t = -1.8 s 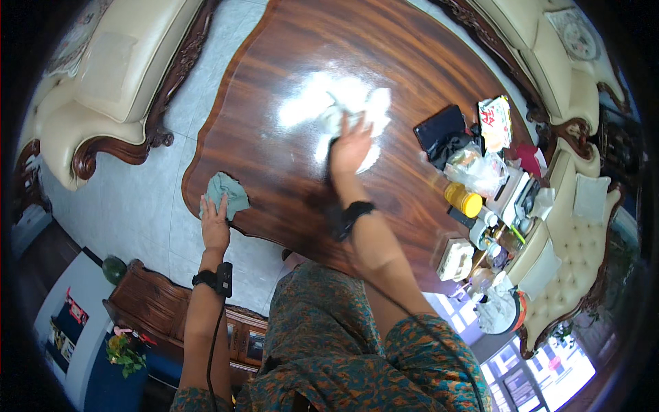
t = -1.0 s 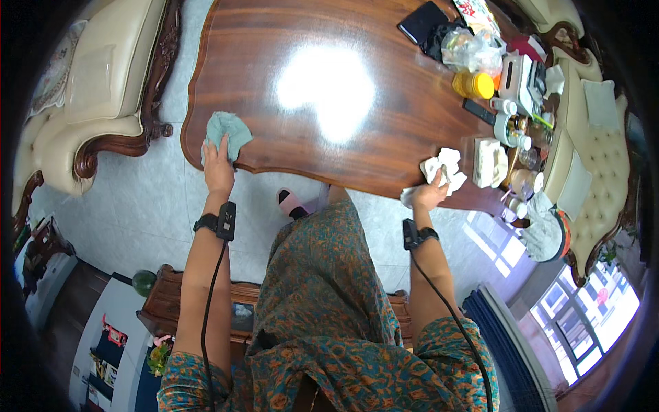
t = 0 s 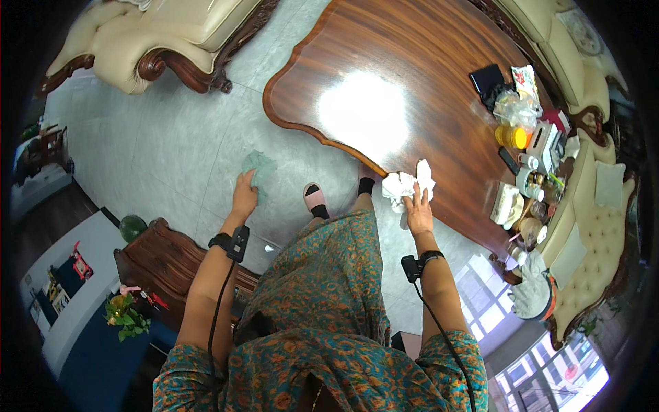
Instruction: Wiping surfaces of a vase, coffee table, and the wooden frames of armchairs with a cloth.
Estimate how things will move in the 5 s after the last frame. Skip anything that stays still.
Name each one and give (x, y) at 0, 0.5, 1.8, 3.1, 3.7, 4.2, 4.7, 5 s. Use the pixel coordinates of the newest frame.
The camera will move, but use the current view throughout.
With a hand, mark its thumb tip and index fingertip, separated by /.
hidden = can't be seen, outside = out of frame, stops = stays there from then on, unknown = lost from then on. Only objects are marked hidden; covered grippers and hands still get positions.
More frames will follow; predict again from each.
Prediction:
green cloth: (259, 171) (265, 188) (261, 206) (139, 212) (64, 131) hidden hidden hidden
white cloth: (408, 185) (336, 144) (385, 137) (67, 92) hidden hidden hidden (70, 66)
left hand: (252, 189)/(254, 169) (265, 209)/(264, 190) (271, 229)/(259, 208) (146, 218)/(136, 209) (68, 140)/(62, 135) unknown
right hand: (411, 205)/(406, 195) (360, 159)/(346, 148) (401, 127)/(384, 122) (74, 85)/(68, 83) unknown

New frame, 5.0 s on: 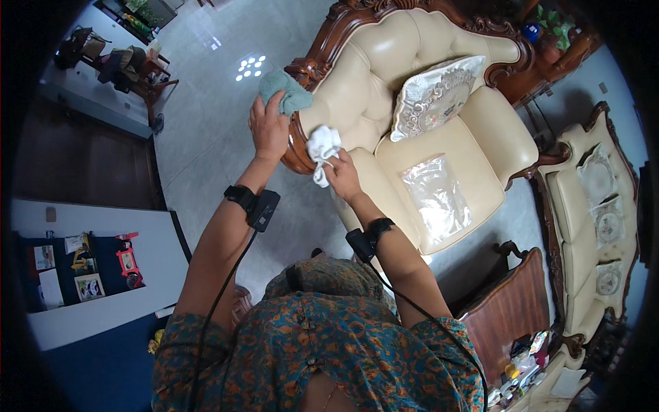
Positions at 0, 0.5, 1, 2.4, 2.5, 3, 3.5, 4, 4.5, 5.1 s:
white cloth: (323, 147) (331, 150) (331, 177) (338, 145) (338, 145) (337, 140) (339, 145) (346, 145) (348, 160) (328, 159)
right hand: (324, 163)/(322, 156) (334, 161)/(329, 154) (335, 181)/(335, 174) (340, 165)/(327, 155) (340, 164)/(327, 155) (333, 156)/(328, 152) (340, 157)/(329, 146) (336, 151)/(330, 143) (350, 152)/(350, 144) (329, 162)/(325, 152)

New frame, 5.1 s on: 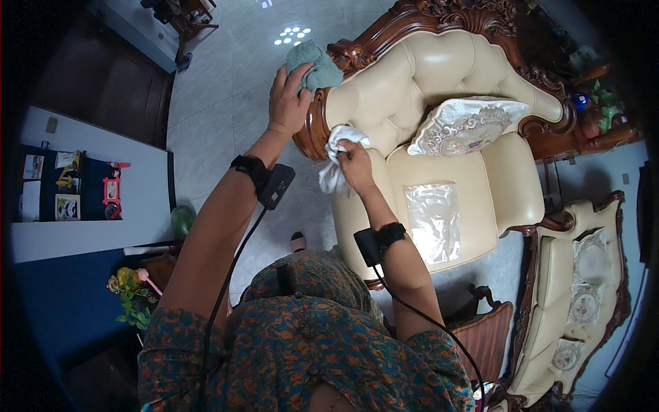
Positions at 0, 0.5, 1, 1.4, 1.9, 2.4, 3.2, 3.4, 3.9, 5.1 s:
green cloth: (314, 66) (315, 64) (322, 64) (294, 136) (261, 167) (245, 175) (251, 150) (258, 133) (363, 47) (282, 73)
white cloth: (342, 149) (336, 136) (338, 121) (345, 115) (337, 93) (349, 119) (335, 104) (334, 100) (324, 104) (356, 57)
left hand: (306, 88)/(310, 65) (310, 85)/(312, 63) (318, 86)/(319, 64) (290, 136)/(286, 124) (258, 172)/(258, 160) (240, 178)/(242, 169) (246, 153)/(249, 145) (252, 136)/(256, 128) (339, 54)/(353, 43) (277, 72)/(286, 69)
right hand: (342, 152)/(341, 141) (334, 137)/(333, 120) (357, 111)/(359, 94) (322, 146)/(332, 120) (324, 102)/(339, 76) (330, 145)/(342, 121) (328, 97)/(358, 66) (324, 100)/(357, 68) (318, 99)/(351, 73) (342, 62)/(353, 50)

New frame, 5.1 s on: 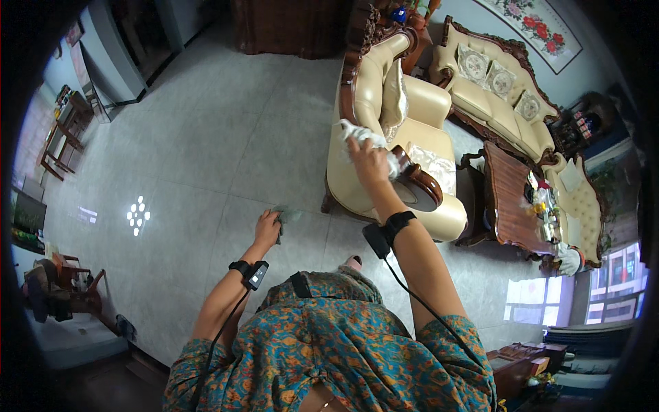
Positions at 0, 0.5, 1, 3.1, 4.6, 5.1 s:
green cloth: (282, 218) (276, 205) (272, 161) (344, 67) (370, 33) (379, 33)
white cloth: (366, 140) (351, 94) (344, 89) (370, 26) (396, 21) (399, 26)
left hand: (277, 223)/(279, 212) (269, 210)/(271, 200) (266, 165)/(268, 158) (342, 74)/(347, 73) (367, 43)/(371, 37) (371, 43)/(378, 36)
right hand: (361, 152)/(353, 138) (362, 108)/(363, 89) (347, 99)/(358, 79) (380, 29)/(381, 13) (395, 20)/(405, 23) (398, 30)/(410, 23)

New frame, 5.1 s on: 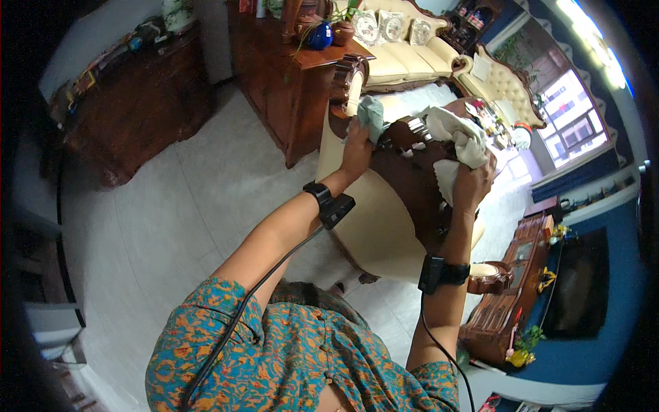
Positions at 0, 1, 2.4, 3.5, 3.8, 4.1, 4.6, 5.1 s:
green cloth: (371, 115) (380, 123) (358, 129) (346, 118) (350, 116) (328, 126) (248, 122) (270, 60)
white cloth: (456, 139) (464, 139) (389, 173) (333, 146) (331, 132) (341, 118) (336, 119) (338, 92)
left hand: (370, 139)/(373, 123) (359, 127)/(374, 123) (344, 137)/(358, 133) (330, 120)/(344, 119) (332, 121)/(343, 119) (313, 130)/(326, 129) (238, 121)/(251, 116) (262, 65)/(271, 56)
right hand: (465, 155)/(480, 143) (474, 149)/(480, 143) (379, 174)/(397, 172) (329, 164)/(337, 148) (328, 150)/(336, 136) (349, 132)/(354, 125) (344, 118)/(348, 119) (338, 96)/(348, 89)

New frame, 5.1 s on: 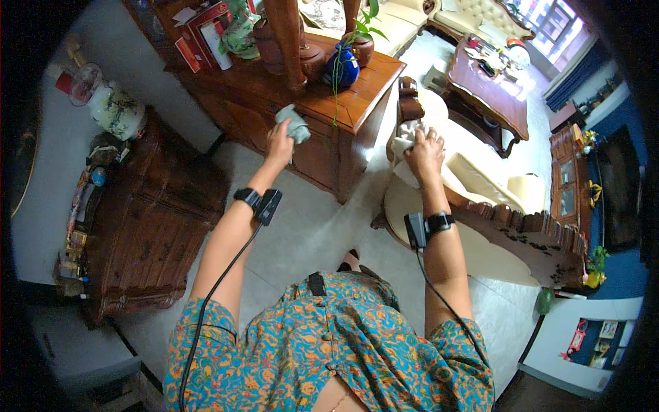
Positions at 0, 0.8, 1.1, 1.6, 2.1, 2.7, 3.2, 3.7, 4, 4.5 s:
green cloth: (293, 125) (328, 107) (332, 104) (292, 108) (285, 93) (312, 106) (333, 37) (348, 45) (351, 49) (348, 34)
white cloth: (408, 142) (358, 107) (368, 95) (377, 93) (375, 86) (364, 94) (363, 69) (357, 80) (361, 87) (351, 111)
blue vase with green plant: (342, 69) (342, 69) (342, 69) (342, 69) (342, 69) (342, 69) (342, 69) (341, 68) (346, 66) (346, 56)
left hand: (287, 137)/(291, 118) (317, 111)/(328, 105) (323, 110)/(332, 104) (277, 108)/(288, 106) (278, 95)/(286, 85) (306, 102)/(311, 99) (327, 44)/(330, 39) (349, 57)/(345, 49) (350, 61)/(345, 47) (347, 45)/(344, 32)
right hand: (411, 148)/(418, 133) (366, 105)/(366, 103) (375, 91)/(375, 91) (381, 92)/(381, 91) (381, 88)/(379, 84) (373, 87)/(374, 88) (370, 72)/(366, 62) (366, 87)/(362, 70) (368, 93)/(367, 78) (352, 99)/(349, 97)

